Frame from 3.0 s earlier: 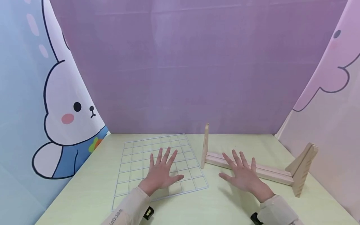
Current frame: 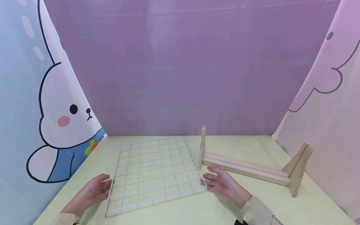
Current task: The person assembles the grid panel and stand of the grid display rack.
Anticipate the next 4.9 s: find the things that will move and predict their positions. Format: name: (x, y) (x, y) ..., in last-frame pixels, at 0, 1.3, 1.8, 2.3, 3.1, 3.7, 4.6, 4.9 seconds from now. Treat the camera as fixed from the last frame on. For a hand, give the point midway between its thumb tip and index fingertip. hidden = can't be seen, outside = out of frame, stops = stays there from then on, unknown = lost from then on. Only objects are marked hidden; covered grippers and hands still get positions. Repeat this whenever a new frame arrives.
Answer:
white wire grid panel: (155, 166) (155, 166) (155, 166) (154, 164) (152, 157) (151, 153) (151, 148) (154, 148)
left hand: (109, 177) (110, 179) (110, 179) (110, 180) (108, 177) (109, 173) (108, 169) (109, 168)
right hand: (207, 169) (199, 175) (199, 175) (199, 175) (199, 174) (200, 172) (199, 168) (199, 163)

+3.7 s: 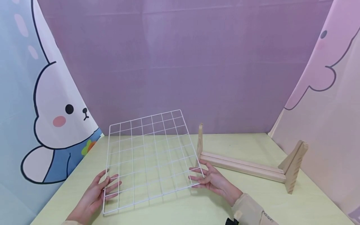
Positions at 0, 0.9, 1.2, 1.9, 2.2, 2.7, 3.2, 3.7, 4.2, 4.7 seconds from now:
white wire grid panel: (148, 152) (148, 147) (151, 147) (153, 148) (155, 148) (155, 147) (156, 148) (158, 147) (158, 145) (158, 144)
left hand: (106, 173) (105, 169) (106, 167) (107, 165) (108, 164) (108, 162) (109, 162) (111, 162) (122, 157) (142, 152)
right hand: (198, 171) (196, 167) (197, 162) (198, 160) (198, 162) (199, 164) stops

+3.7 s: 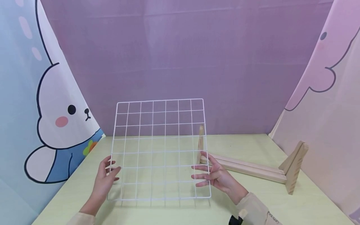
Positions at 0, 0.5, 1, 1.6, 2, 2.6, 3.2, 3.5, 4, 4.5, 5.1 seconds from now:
left hand: (113, 162) (124, 157) (144, 152) (153, 148) (154, 145) (156, 146) (156, 145) (156, 146) (155, 144) stops
right hand: (201, 165) (202, 164) (201, 163) (201, 164) (200, 164) (200, 165) (199, 168) (198, 168) (200, 167) (218, 163) (241, 164)

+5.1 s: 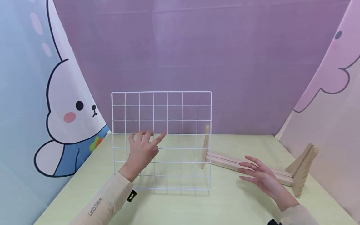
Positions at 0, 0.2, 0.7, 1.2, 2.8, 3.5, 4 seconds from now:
wooden slotted stand: (248, 168) (248, 168) (248, 168) (248, 168) hidden (243, 171) (235, 170)
right hand: (247, 165) (257, 165) (275, 168) (298, 169) unknown

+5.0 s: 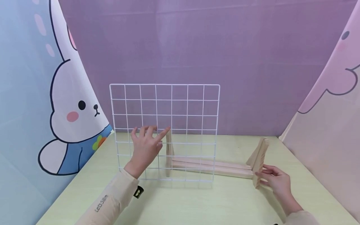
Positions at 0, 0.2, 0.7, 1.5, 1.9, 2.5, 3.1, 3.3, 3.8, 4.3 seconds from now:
white wire grid panel: (164, 136) (164, 134) (164, 131) (170, 123) (173, 120) (175, 117) (178, 114) (178, 113) (178, 110) (179, 108)
wooden slotted stand: (212, 167) (207, 167) (200, 167) (191, 167) (187, 167) (184, 167) (183, 167) stops
left hand: (163, 134) (164, 134) (163, 129) (168, 122) (171, 118) (174, 114) (176, 110) (176, 110) (177, 107) (177, 105)
right hand: (258, 170) (254, 169) (246, 168) (235, 167) (231, 167) (227, 166) (226, 166) stops

